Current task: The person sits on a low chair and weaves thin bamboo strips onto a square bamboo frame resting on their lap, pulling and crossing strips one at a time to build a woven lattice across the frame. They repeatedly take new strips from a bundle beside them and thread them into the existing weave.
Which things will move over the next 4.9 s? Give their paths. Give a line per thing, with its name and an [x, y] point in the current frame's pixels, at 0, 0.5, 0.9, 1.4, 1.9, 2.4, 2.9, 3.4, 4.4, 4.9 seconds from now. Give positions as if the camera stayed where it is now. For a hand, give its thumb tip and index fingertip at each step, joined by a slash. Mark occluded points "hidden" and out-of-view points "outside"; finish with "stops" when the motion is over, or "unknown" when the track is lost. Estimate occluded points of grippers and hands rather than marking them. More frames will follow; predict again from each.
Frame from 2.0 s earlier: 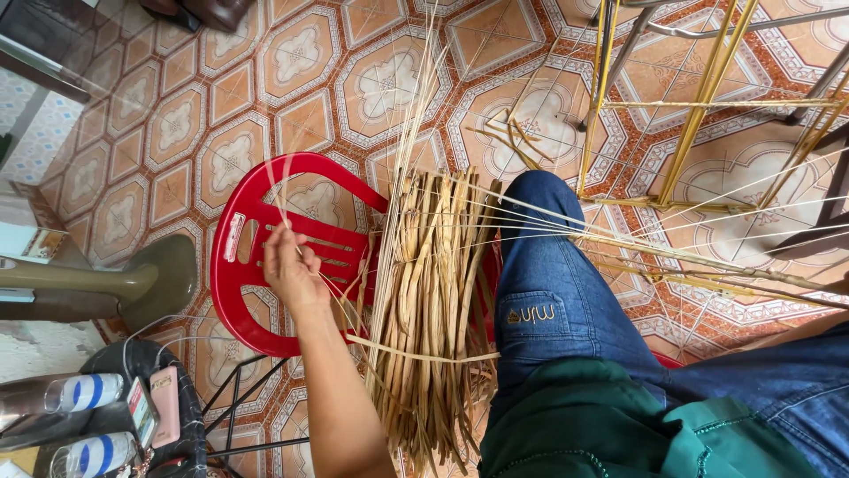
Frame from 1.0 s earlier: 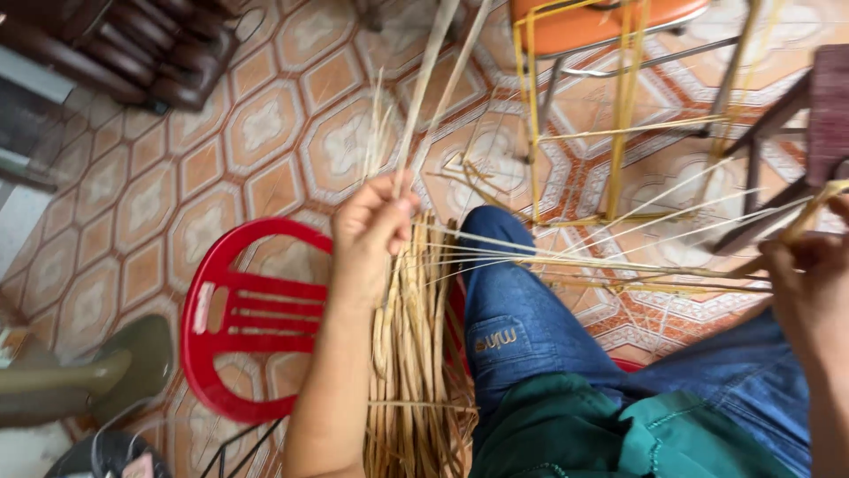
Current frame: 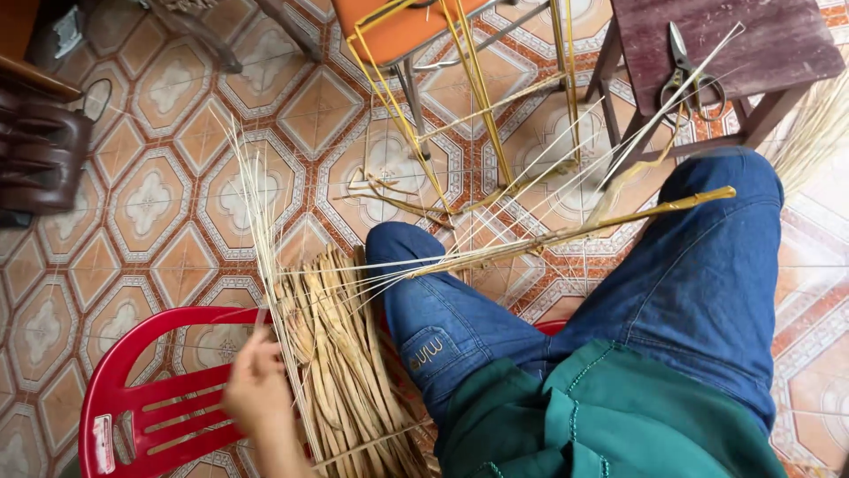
yellow frame with attached thin strips: [557, 239] [557, 239] [567, 240] [566, 235] [527, 250] [562, 238] [560, 237] [561, 238] [559, 242] [552, 242]
flat tan wrapping strand: [624, 179] [624, 179] [630, 187] [644, 143] [788, 138] [691, 148] [628, 226] [622, 243] [626, 251] [661, 282]
thin pale bamboo strip: [561, 186] [676, 172] [779, 160] [742, 164] [779, 211] [720, 214] [673, 210] [675, 211] [684, 202] [678, 202]
left hand: [271, 349]/[263, 335] [540, 255]/[552, 244] [598, 231]/[584, 211] [608, 206]/[613, 185] [724, 220]/[748, 217] [582, 252]/[577, 224] [587, 234]/[588, 223] [582, 247]/[601, 222] [567, 218]/[550, 254] [633, 221]/[621, 219]

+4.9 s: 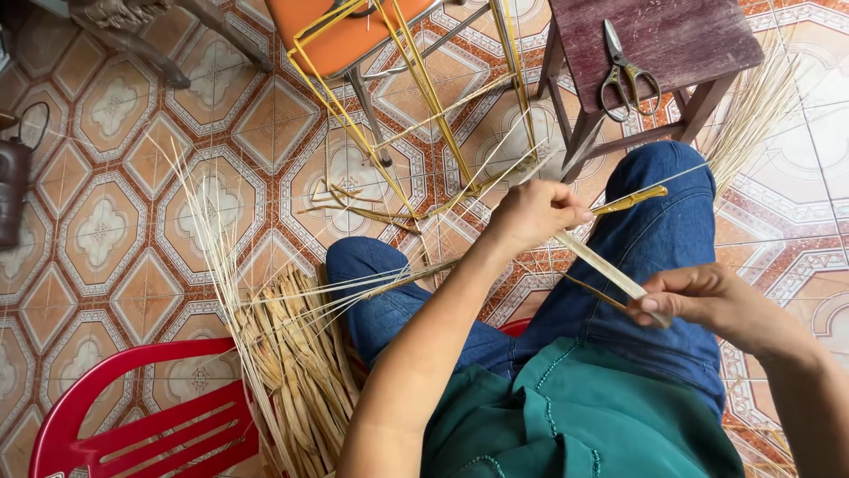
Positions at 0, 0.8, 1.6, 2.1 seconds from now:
yellow frame with attached thin strips: [515, 242] [513, 245] [517, 242] [498, 255]
flat tan wrapping strand: [617, 276] [615, 159] [629, 228] [577, 184]
thin pale bamboo strip: [630, 195] [511, 157] [505, 154] [489, 119]
left hand: [589, 216]/[578, 214] [568, 221]/[546, 218] [577, 235]/[554, 223] [578, 218]/[555, 215]
right hand: [647, 300]/[635, 308] [711, 187]/[656, 207] [647, 228]/[623, 237] [594, 219]/[595, 208]

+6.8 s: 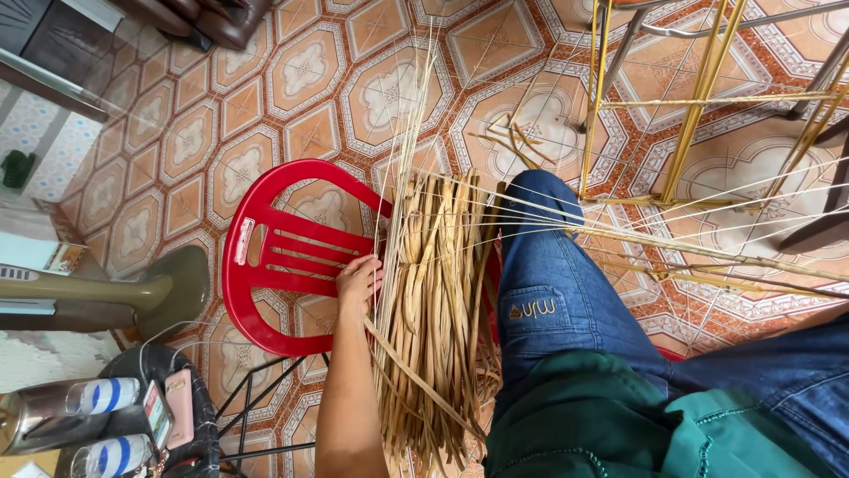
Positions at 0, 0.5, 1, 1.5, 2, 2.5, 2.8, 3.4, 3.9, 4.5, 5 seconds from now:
yellow frame with attached thin strips: hidden hidden [714, 257] [673, 256] [686, 256] [683, 260] [676, 257] [679, 257] [675, 256] [670, 259] [685, 265]
flat tan wrapping strand: hidden hidden hidden outside outside outside outside outside outside [848, 261] [814, 317]
thin pale bamboo strip: [375, 259] [278, 222] [261, 90] [610, 277] [737, 268] [754, 273] [791, 272] [827, 280] outside outside outside
left hand: [374, 261]/[374, 257] [280, 219]/[279, 211] [263, 123]/[267, 110] [810, 256]/[823, 253] [810, 284]/[820, 274] [801, 286]/[832, 262] [797, 276]/[786, 271] [813, 293]/[832, 276] [829, 275]/[801, 272] [813, 269]/[778, 272] [759, 265]/[757, 267]

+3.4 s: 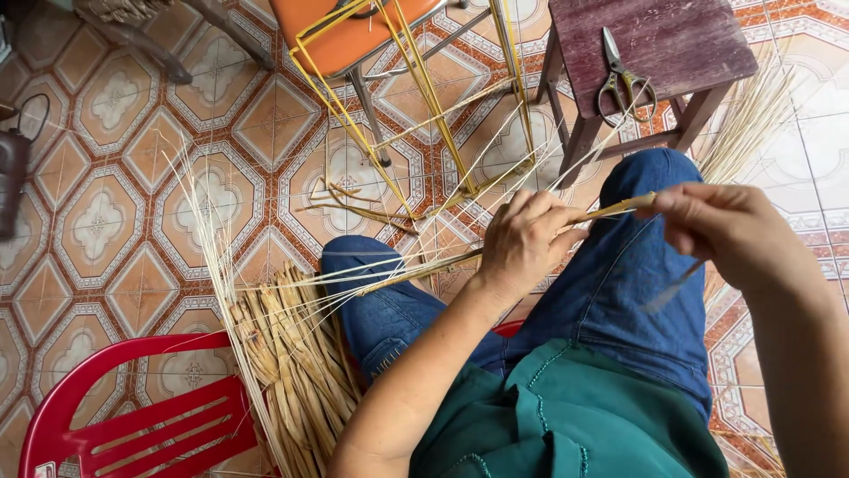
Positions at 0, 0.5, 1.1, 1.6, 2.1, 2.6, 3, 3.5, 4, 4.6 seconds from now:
yellow frame with attached thin strips: [488, 250] [491, 246] [494, 245] [504, 246] [501, 246] [500, 249] [506, 245] [507, 241] stops
flat tan wrapping strand: [650, 202] [620, 159] [601, 188] [602, 242] [621, 267] [687, 268] [688, 234] [688, 222] [686, 226] [679, 240]
thin pale bamboo strip: [584, 219] [627, 209] [631, 208] [624, 215] [640, 198] [541, 140] [530, 134] hidden hidden hidden
left hand: [582, 233]/[585, 214] [588, 210]/[575, 214] [582, 206]/[568, 217] [548, 222]/[551, 222] [617, 210]/[606, 207] [580, 193]/[577, 202] [577, 201]/[570, 207] [531, 231]/[537, 223] [526, 231]/[523, 223] [557, 189]/[565, 177]
right hand: [666, 201]/[643, 213] [846, 134]/[748, 123] [597, 237]/[593, 215] [614, 263]/[612, 257] [630, 273]/[610, 281] [677, 227]/[635, 226] [690, 201]/[648, 200] [709, 218]/[665, 216] [713, 230]/[667, 233] [704, 247]/[660, 248]

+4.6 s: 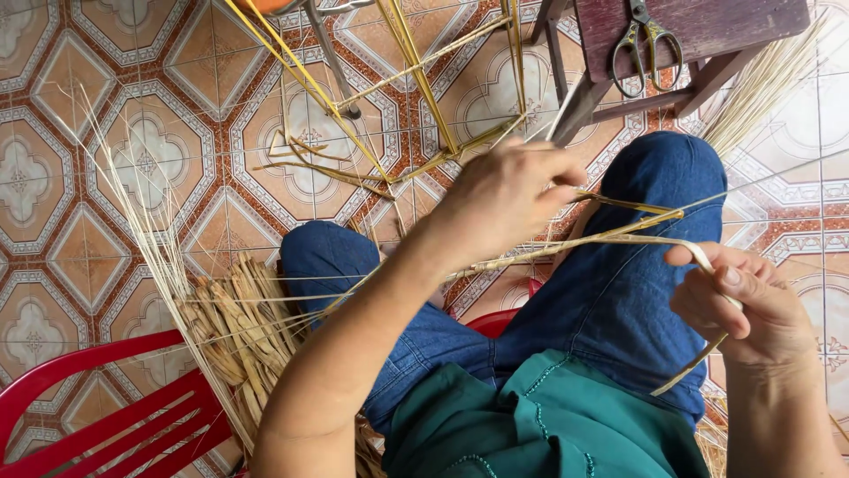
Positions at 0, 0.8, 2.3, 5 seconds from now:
yellow frame with attached thin strips: [504, 259] [482, 262] [490, 260] [572, 218]
flat tan wrapping strand: [703, 259] [631, 176] [683, 126] [689, 197]
left hand: [568, 204]/[577, 188] [610, 222]/[585, 207] [621, 207]/[601, 198] [506, 341]/[523, 322]
right hand: [733, 271]/[679, 264] [747, 164]/[666, 157] [634, 194]/[628, 200] [706, 146]/[696, 146]

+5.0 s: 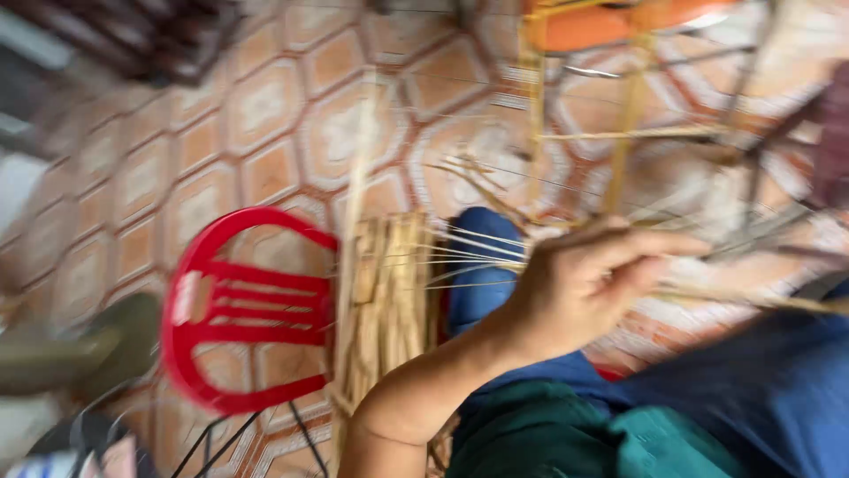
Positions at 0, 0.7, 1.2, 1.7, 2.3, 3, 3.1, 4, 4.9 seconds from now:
yellow frame with attached thin strips: [670, 289] [637, 256] [613, 260] [595, 263] [596, 260] [588, 264] [588, 263] [580, 261] [565, 259]
flat tan wrapping strand: [803, 304] outside [824, 244] [762, 222] [768, 297] [767, 241] [741, 250] [813, 226] [712, 293]
thin pale bamboo strip: hidden hidden hidden [808, 274] [783, 278] [780, 279] [785, 279] hidden [760, 258]
left hand: [648, 262]/[671, 246] [763, 257]/[781, 257] unknown

